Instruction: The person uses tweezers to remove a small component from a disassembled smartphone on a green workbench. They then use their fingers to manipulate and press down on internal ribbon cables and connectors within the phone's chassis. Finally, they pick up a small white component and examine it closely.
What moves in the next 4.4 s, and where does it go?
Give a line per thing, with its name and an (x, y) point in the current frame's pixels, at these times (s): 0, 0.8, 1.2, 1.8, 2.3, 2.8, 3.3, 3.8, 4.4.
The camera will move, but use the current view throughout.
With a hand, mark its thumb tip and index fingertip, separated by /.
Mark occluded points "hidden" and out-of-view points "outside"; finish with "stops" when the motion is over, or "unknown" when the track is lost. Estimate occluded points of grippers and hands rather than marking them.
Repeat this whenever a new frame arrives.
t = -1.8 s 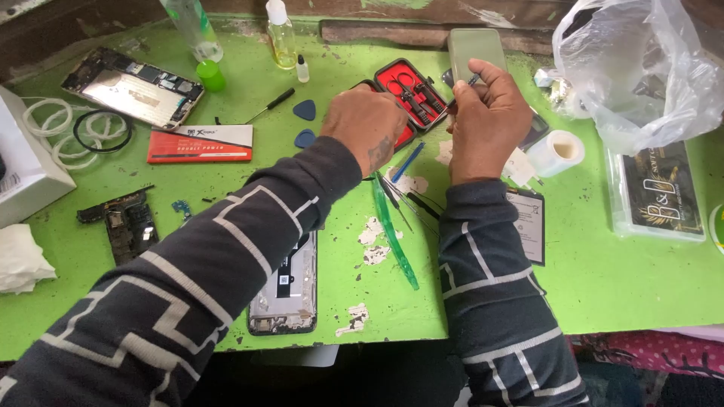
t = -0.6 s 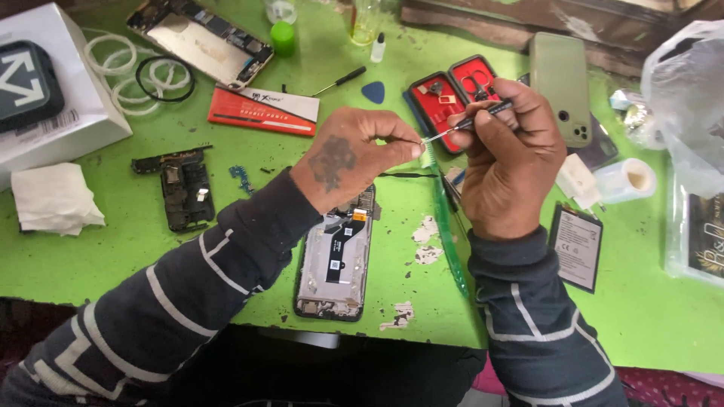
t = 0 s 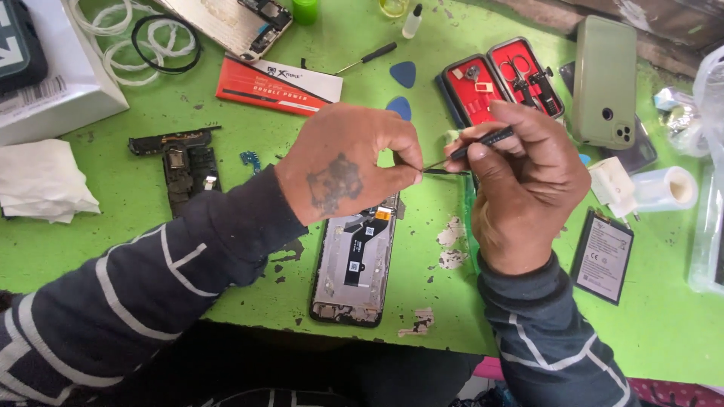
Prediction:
small black precision screwdriver: (471, 148) (429, 151) (429, 155) (425, 154) (415, 159) (407, 162) (408, 164) (406, 164) (401, 170)
left hand: (420, 163)/(415, 173) (387, 194)/(384, 184) (388, 188)/(381, 191) (386, 189)/(380, 190) (386, 186)/(379, 189) (388, 188)/(381, 184) stops
right hand: (477, 139)/(501, 106) (432, 143)/(440, 119) (426, 146)/(434, 126) (423, 148)/(426, 131) (422, 152)/(421, 132) (416, 151)/(415, 133) (414, 155)/(414, 134) (406, 161)/(405, 142) (404, 161)/(403, 142)

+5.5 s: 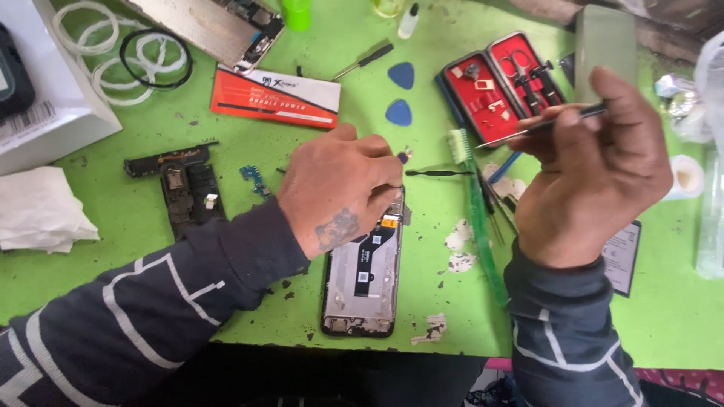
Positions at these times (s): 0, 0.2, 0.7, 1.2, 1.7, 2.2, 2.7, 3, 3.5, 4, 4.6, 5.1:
small black precision screwdriver: (543, 125) (593, 116) (600, 105) (587, 97) (560, 108) (422, 131) (416, 136) (437, 129) (415, 145) (396, 185) (380, 167) (376, 166)
left hand: (398, 191)/(390, 188) (398, 180)/(387, 178) (489, 111)/(484, 118) (454, 82)/(459, 114) (465, 105)/(452, 135) (389, 176)/(387, 173) (379, 175)/(372, 178) (369, 170)/(360, 178) (359, 182)/(353, 189) (350, 167)/(347, 173) (361, 185)/(354, 184) (360, 198)/(345, 188)
right hand: (577, 107)/(603, 77) (623, 106)/(673, 66) (616, 91)/(657, 71) (582, 86)/(625, 74) (581, 92)/(613, 71) (443, 106)/(450, 89) (434, 112)/(441, 95) (454, 111)/(463, 84) (417, 138)/(418, 126) (412, 188)/(418, 175) (387, 160)/(391, 154) (382, 158)/(385, 151)

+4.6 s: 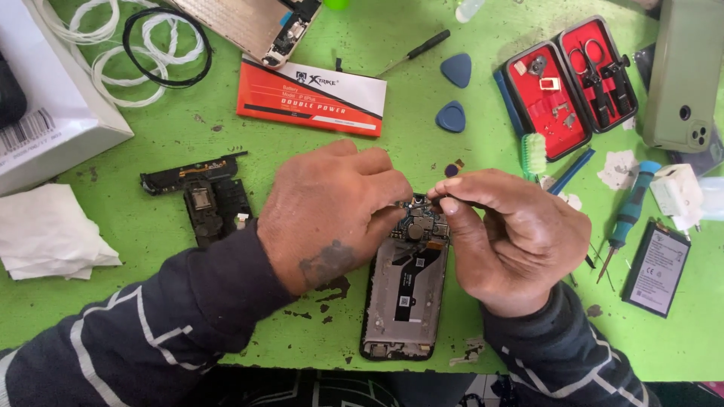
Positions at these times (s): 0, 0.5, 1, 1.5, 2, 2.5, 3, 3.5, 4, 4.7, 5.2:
small black precision screwdriver: (437, 201) (431, 199) (422, 195) (426, 196) (435, 197) (460, 198) hidden hidden hidden hidden hidden
left hand: (405, 208)/(396, 204) (400, 217)/(384, 206) (416, 202)/(397, 206) (415, 199)/(393, 206) (410, 203)/(389, 209) (408, 201)/(395, 209) (423, 223)/(422, 208) (421, 235)/(427, 216) (419, 238)/(427, 221) (427, 251)/(433, 237) (427, 253)/(428, 237)
right hand: (445, 193)/(452, 188) (439, 189)/(444, 183) (432, 194)/(437, 186) (441, 197)/(447, 186) (434, 193)/(442, 180) (482, 184)/(493, 180) (598, 260)/(551, 261) (465, 270)/(457, 251) (465, 267)/(443, 250) (469, 274)/(443, 248) (471, 269)/(446, 243)

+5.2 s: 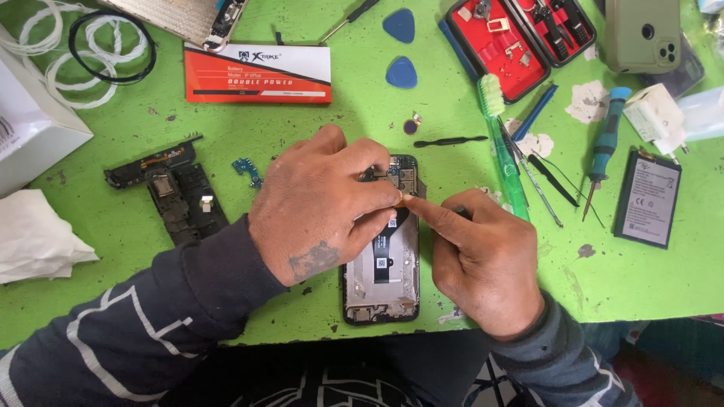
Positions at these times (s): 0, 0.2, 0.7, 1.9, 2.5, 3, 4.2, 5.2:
right hand: (443, 221)/(412, 198) (441, 222)/(415, 197) (444, 224)/(414, 199) (447, 222)/(415, 201) (451, 216)/(426, 196) (447, 212)/(426, 195) (457, 213)/(427, 195) (446, 228)/(417, 201)

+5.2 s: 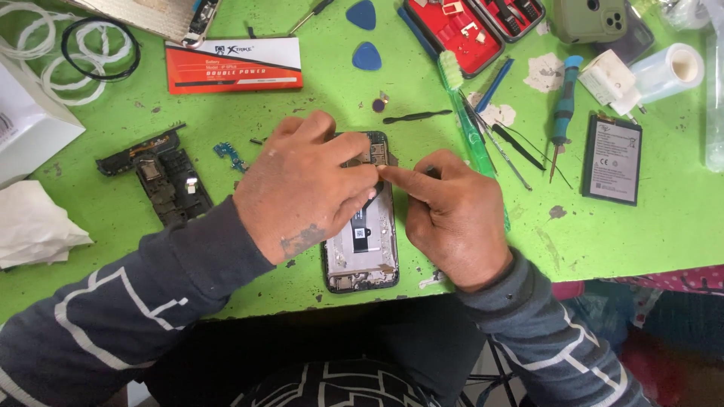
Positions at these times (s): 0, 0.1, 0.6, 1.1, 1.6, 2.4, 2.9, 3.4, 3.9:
left hand: (370, 192)/(367, 177) (371, 192)/(363, 176) (371, 192)/(367, 172) (376, 195)/(367, 170) (373, 183)/(367, 165) (372, 167)/(366, 163) (372, 172)/(369, 153) (375, 175)/(356, 135) (376, 170)/(370, 115)
right hand: (416, 193)/(386, 169) (416, 196)/(382, 168) (415, 191)/(385, 168) (407, 193)/(383, 173) (411, 189)/(381, 167) (423, 171)/(396, 153) stops

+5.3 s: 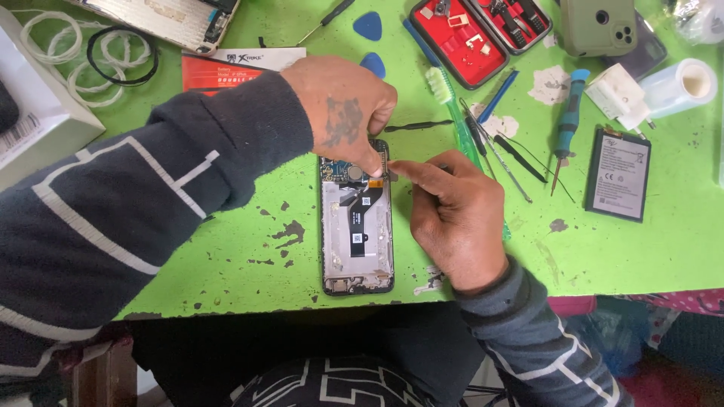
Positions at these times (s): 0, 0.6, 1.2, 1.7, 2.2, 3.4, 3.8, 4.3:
left hand: (380, 175)/(366, 133) (383, 171)/(369, 129) (370, 175)/(369, 160) (363, 202)/(373, 178) (366, 203)/(376, 176) (372, 191)/(370, 179) (364, 194)/(377, 176) (368, 198)/(374, 183)
right hand: (423, 184)/(393, 166) (411, 199)/(382, 178) (413, 201)/(380, 179) (412, 199)/(385, 178) (416, 195)/(385, 183) (417, 187)/(397, 173) (423, 191)/(395, 174) (421, 195)/(390, 177)

